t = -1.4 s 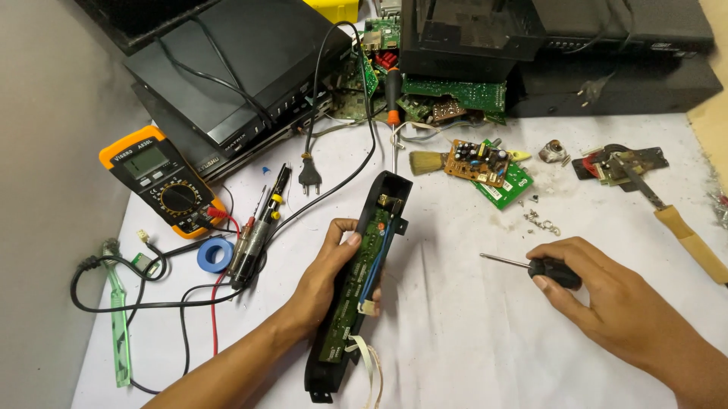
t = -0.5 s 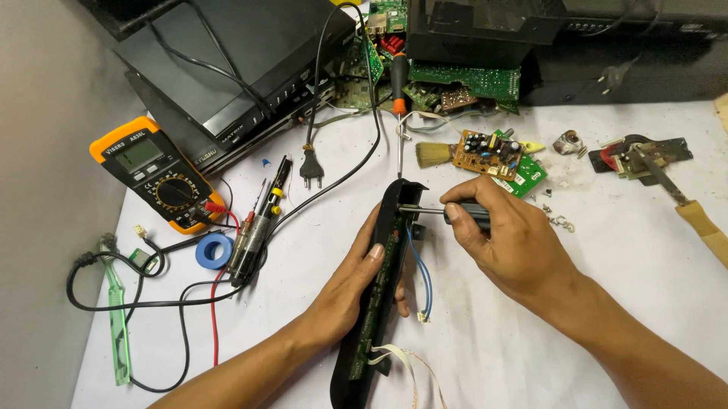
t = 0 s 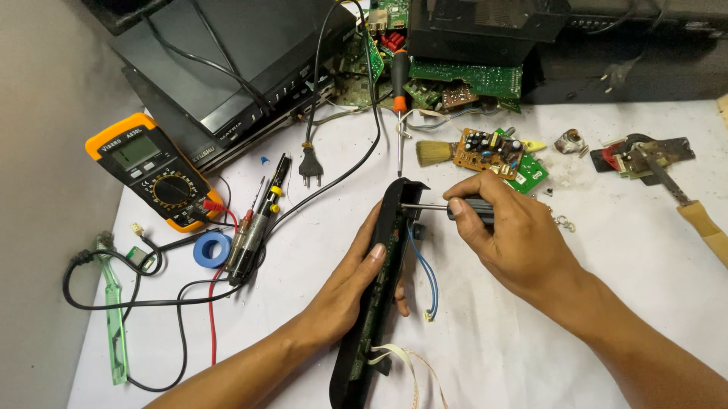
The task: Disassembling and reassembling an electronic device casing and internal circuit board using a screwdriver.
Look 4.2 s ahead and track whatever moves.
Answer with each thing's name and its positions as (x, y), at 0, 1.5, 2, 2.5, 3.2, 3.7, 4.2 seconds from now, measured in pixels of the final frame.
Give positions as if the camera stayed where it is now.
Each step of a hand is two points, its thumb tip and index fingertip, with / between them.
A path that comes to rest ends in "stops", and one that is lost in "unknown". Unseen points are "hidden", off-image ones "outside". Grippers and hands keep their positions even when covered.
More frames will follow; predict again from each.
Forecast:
left hand: (382, 246)/(386, 196) (388, 252)/(393, 208) stops
right hand: (458, 204)/(455, 198) (451, 222)/(435, 208) (435, 232)/(457, 195) (440, 220)/(458, 214) (440, 228)/(435, 214) (435, 225)/(463, 215) (430, 227)/(456, 218)

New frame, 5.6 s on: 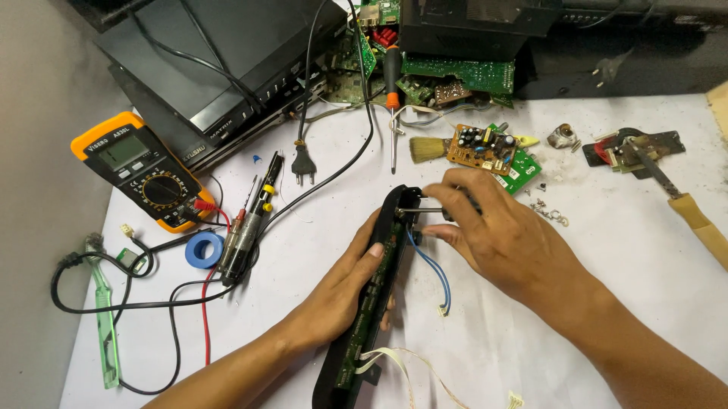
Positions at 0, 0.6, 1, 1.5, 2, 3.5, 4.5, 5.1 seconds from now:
long black panel casing with green circuit board: (366, 298) (366, 298) (364, 299) (362, 300) (363, 300) (463, 261) (373, 267) (377, 272)
black-handled screwdriver: (447, 211) (446, 211) (454, 207) (469, 206) (459, 213) (584, 203) (549, 217) (541, 220)
small power switch with blue wires: (411, 237) (410, 239) (410, 239) (409, 239) (409, 237) (536, 196) (530, 194) (524, 188)
left hand: (380, 245)/(387, 203) (379, 246)/(386, 204) (380, 245)/(389, 203) (380, 246)/(390, 202) (381, 247)/(391, 204) (495, 231)/(485, 173) (363, 223)/(381, 211) (371, 229)/(389, 221)
right hand: (424, 228)/(433, 189) (424, 220)/(442, 209) (469, 197)/(432, 203) (448, 220)/(441, 198) (426, 228)/(417, 214) (565, 198)/(564, 188) (533, 219)/(544, 215) (538, 209)/(525, 197)

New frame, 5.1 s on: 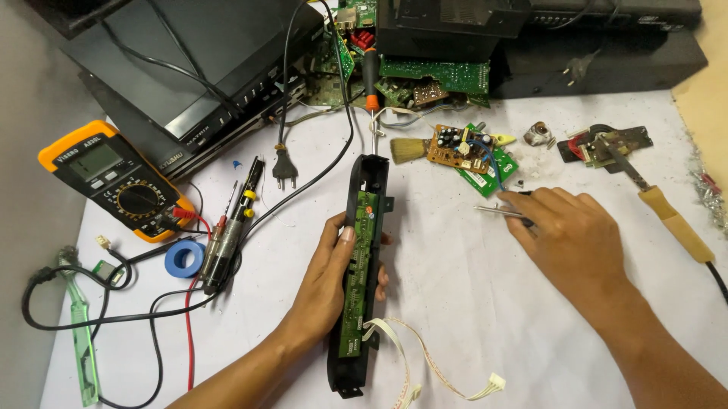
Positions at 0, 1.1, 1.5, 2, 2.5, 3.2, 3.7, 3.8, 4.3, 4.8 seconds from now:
long black panel casing with green circuit board: (358, 274) (356, 270) (357, 273) (363, 269) (359, 269) (359, 271) (365, 271) (364, 270) (372, 273) (373, 275)
black-handled screwdriver: (518, 216) (548, 223) (504, 242) (448, 285) (451, 279) (470, 196) (462, 227) (460, 220) (454, 208) (452, 209)
small power switch with blue wires: (500, 185) (513, 192) (463, 219) (408, 261) (408, 256) (432, 174) stops
left hand: (351, 232)/(370, 223) (346, 227)/(370, 222) (365, 240)/(374, 219) (403, 269)/(374, 222) (396, 261)/(366, 218) (344, 241)/(365, 209) (356, 241)/(377, 209) (356, 240)/(376, 208) (372, 245)/(381, 204) (373, 246)/(383, 204)
right hand: (515, 206)/(502, 194) (546, 227)/(551, 213) (494, 225)/(501, 218) (423, 272)/(432, 255) (425, 264)/(436, 252) (458, 193)/(469, 175) (451, 231)/(456, 217) (449, 224)/(454, 213) (445, 206)/(447, 204) (441, 206)/(443, 203)

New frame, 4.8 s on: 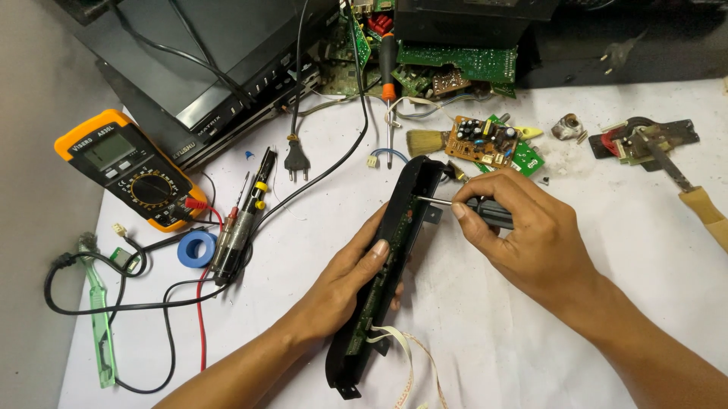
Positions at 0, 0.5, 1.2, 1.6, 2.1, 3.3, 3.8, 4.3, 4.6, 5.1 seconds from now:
black-handled screwdriver: (471, 208) (471, 219) (464, 213) (454, 217) (458, 211) stops
right hand: (460, 205)/(462, 201) (452, 219)/(467, 211) (444, 221)/(467, 200) (441, 217)/(431, 210) (444, 221)/(455, 202) (467, 210)/(450, 217) (441, 221)/(451, 200) (446, 224)/(469, 196) (459, 205)/(456, 210) (437, 228)/(454, 195)

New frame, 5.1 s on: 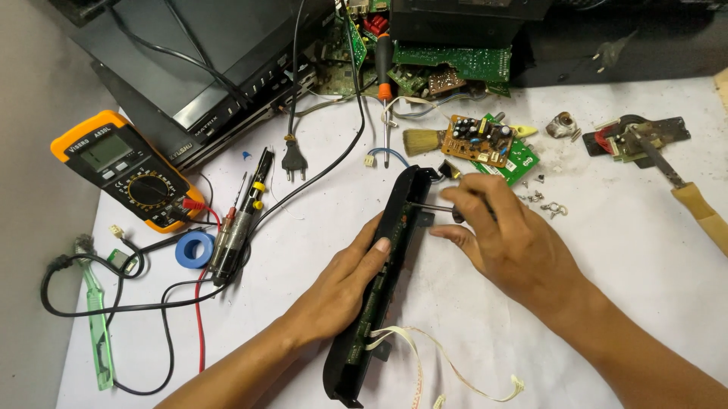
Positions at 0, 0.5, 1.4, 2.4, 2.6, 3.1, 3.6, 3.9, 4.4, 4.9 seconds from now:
long black panel casing with green circuit board: (377, 282) (377, 282) (376, 282) (379, 282) (387, 287) (385, 283) (378, 263) (378, 258) (391, 269) (391, 270)
black-handled screwdriver: (456, 211) (461, 213) (462, 212) (478, 207) (466, 217) (482, 212) (550, 195) (492, 204) (463, 217) (461, 220)
left hand: (385, 240)/(401, 208) (386, 240)/(398, 202) (386, 239)/(397, 200) (387, 242)/(397, 203) (398, 252)/(410, 206) (391, 247)/(398, 206) (372, 228)/(389, 212) (370, 241)/(392, 203) (388, 247)/(397, 204) (387, 248)/(400, 204)
right hand: (435, 227)/(451, 194) (442, 223)/(464, 207) (444, 218)/(459, 200) (462, 203)/(455, 196) (433, 227)/(441, 202) (463, 221)/(464, 208) (543, 201)/(535, 187) (487, 221)/(481, 191) (453, 224)/(458, 212) (450, 226)/(456, 215)

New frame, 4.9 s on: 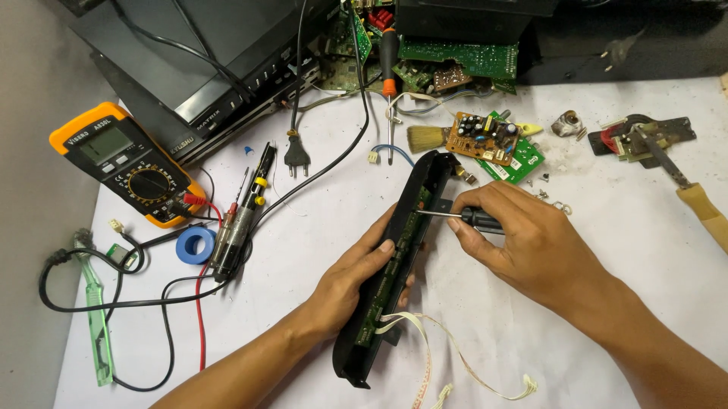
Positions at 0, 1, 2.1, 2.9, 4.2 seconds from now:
right hand: (454, 224)/(460, 212) (477, 208)/(443, 211) (442, 225)/(456, 219) (448, 223)/(454, 211) (441, 230)/(449, 206)

